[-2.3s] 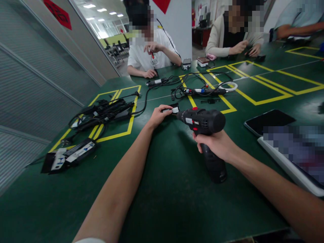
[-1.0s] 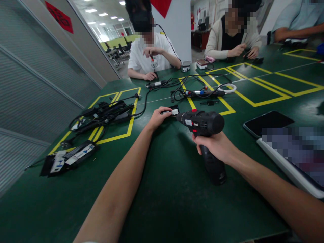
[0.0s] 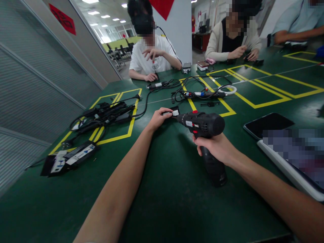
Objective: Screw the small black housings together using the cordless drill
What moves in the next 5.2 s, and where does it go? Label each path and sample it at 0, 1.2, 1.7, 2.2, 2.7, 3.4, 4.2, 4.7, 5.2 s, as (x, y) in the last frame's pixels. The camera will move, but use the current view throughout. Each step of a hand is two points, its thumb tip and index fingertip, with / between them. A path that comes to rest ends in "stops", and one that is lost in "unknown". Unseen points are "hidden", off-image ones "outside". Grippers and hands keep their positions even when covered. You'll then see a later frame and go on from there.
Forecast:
right hand: (196, 143)/(194, 143) (196, 143)/(194, 143) (196, 142)/(194, 143) (196, 142)/(194, 142) (197, 142)/(195, 142) (195, 142)/(194, 142) (196, 142)/(194, 142) (196, 142)/(195, 143) (197, 142)/(191, 137)

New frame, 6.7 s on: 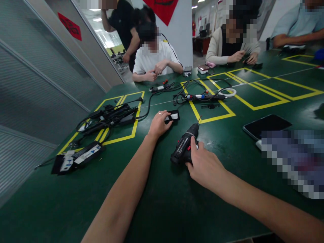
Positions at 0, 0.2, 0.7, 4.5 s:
black and red cordless drill: (187, 148) (188, 148) (198, 163) (198, 163)
small black housing with white label: (172, 116) (172, 115) (60, 213) (60, 213)
left hand: (172, 122)/(171, 114) (172, 121)/(172, 113) (195, 130)/(199, 126) unknown
right hand: (189, 162)/(191, 137) (189, 162)/(191, 137) (196, 110)/(189, 112) (177, 144)/(172, 142)

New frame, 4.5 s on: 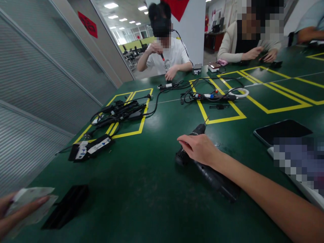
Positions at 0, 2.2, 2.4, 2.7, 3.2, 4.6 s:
right hand: (182, 143)/(178, 141) (182, 143)/(178, 143) (182, 144)/(178, 143) (186, 144)/(178, 139) (190, 139)/(184, 123) (191, 145)/(185, 127)

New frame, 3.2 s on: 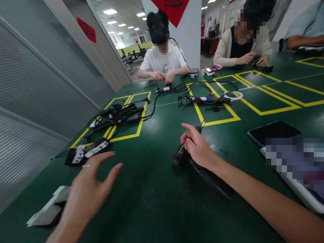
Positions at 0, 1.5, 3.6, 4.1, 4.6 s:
right hand: (186, 141)/(181, 125) (187, 147)/(181, 129) (185, 148)/(175, 137) (185, 148)/(175, 137) (184, 148)/(174, 140)

